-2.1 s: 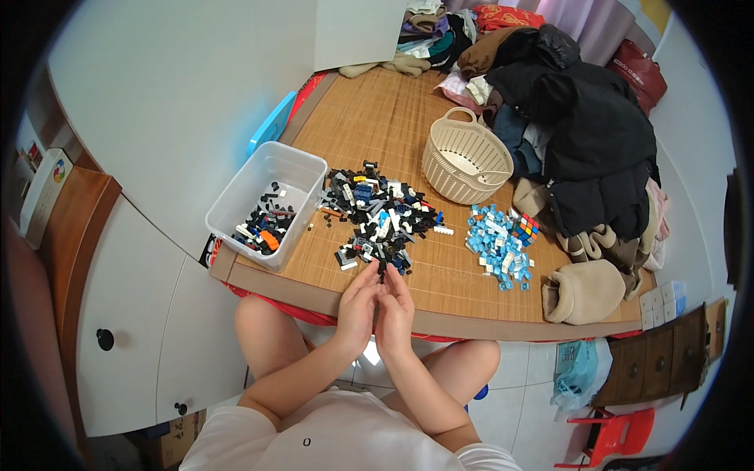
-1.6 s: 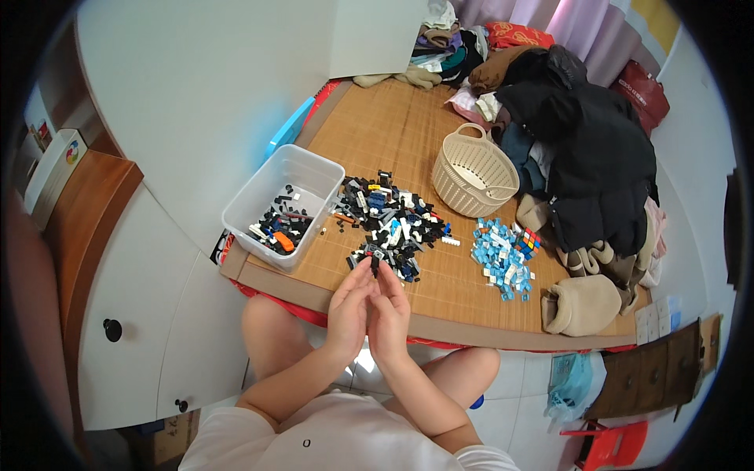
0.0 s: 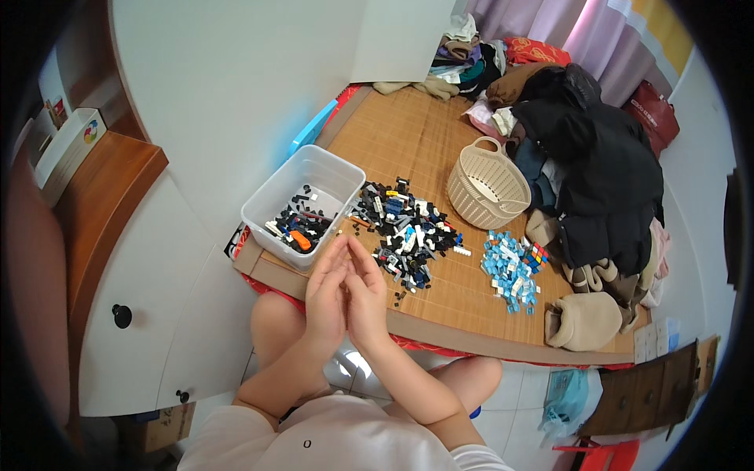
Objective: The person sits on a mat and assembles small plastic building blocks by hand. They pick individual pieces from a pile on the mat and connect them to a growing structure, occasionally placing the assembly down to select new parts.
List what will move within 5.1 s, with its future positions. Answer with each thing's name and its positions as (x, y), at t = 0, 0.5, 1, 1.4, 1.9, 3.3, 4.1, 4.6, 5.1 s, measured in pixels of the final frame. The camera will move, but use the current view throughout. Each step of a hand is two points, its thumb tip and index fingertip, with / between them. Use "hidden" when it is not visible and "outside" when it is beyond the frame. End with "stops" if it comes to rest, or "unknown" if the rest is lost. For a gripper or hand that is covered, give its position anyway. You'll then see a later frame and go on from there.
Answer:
handful of grey and black building blocks: hidden (400, 294) (406, 289) (410, 283) (412, 280) (415, 279) (317, 216) (304, 222) hidden
left hand: (340, 266)/(343, 240) (386, 313)/(383, 294) (400, 300)/(397, 284) (404, 290)/(404, 278) (407, 287)/(407, 274) (401, 283)/(408, 270) (291, 234)/(302, 206) (284, 235)/(291, 207) (298, 239)/(305, 213)
right hand: (347, 268)/(351, 240) (409, 320)/(417, 299) (402, 308)/(414, 290) (408, 298)/(414, 282) (407, 294)/(417, 276) (406, 300)/(419, 275) (316, 238)/(326, 206) (306, 243)/(313, 207) (326, 255)/(335, 219)

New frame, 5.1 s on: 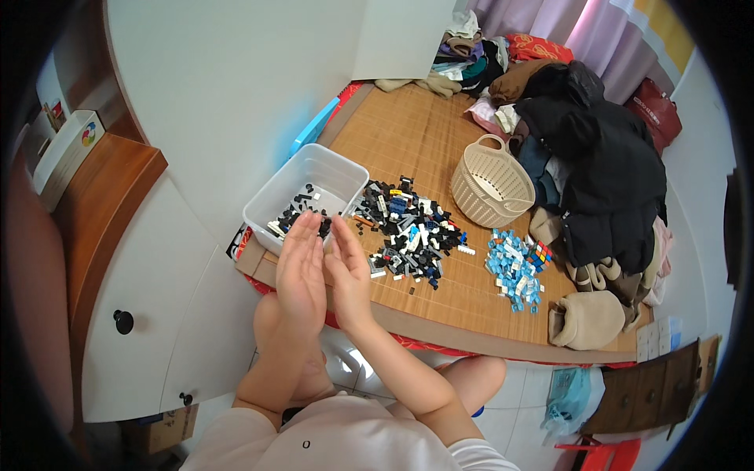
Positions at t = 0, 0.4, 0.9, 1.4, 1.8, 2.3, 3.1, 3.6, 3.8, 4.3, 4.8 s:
handful of blue, black and white building blocks: hidden (425, 275) (425, 275) (413, 284) (411, 284) (410, 284) (409, 290) (412, 287) (410, 288) (409, 282) (380, 248)
left hand: (301, 241)/(308, 214) (384, 289)/(385, 268) (392, 284)/(390, 269) (404, 284)/(405, 270) (405, 286)/(407, 270) (405, 285)/(406, 267) (403, 302)/(401, 283) (403, 291)/(403, 277) (400, 290)/(400, 275) (398, 285)/(398, 267) (360, 260)/(364, 230)
right hand: (330, 256)/(338, 220) (417, 304)/(430, 282) (429, 298)/(442, 277) (408, 297)/(422, 277) (405, 301)/(423, 279) (405, 304)/(423, 280) (406, 306)/(417, 285) (404, 300)/(416, 279) (405, 301)/(419, 279) (404, 299)/(418, 274) (379, 270)/(393, 235)

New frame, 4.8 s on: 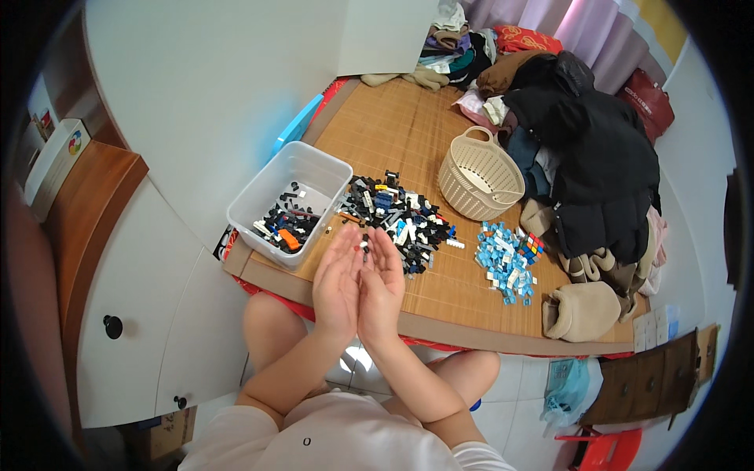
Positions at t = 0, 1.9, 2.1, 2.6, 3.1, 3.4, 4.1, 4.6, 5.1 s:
handful of white and dark grey building blocks: hidden (365, 269) (369, 275) (386, 280) (387, 281) (386, 280) (383, 280) (383, 271) (322, 230)
left hand: (344, 258)/(348, 227) (348, 262)/(347, 249) (358, 271)/(356, 257) (378, 286)/(380, 270) (381, 285)/(383, 270) (380, 281)/(384, 268) (376, 287)/(380, 271) (373, 282)/(380, 262) (311, 249)/(318, 218)
right hand: (364, 267)/(378, 231) (389, 307)/(400, 285) (383, 304)/(394, 282) (383, 297)/(392, 279) (384, 296)/(394, 280) (387, 288)/(391, 273) (379, 299)/(386, 275) (379, 295)/(388, 269) (324, 254)/(327, 224)

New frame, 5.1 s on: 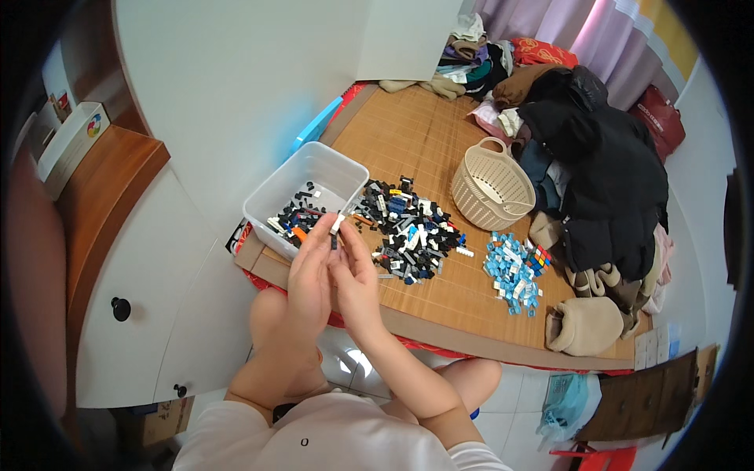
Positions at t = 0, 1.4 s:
left hand: (324, 247)/(333, 217) (358, 272)/(357, 253)
right hand: (336, 253)/(341, 224) (385, 306)/(397, 283)

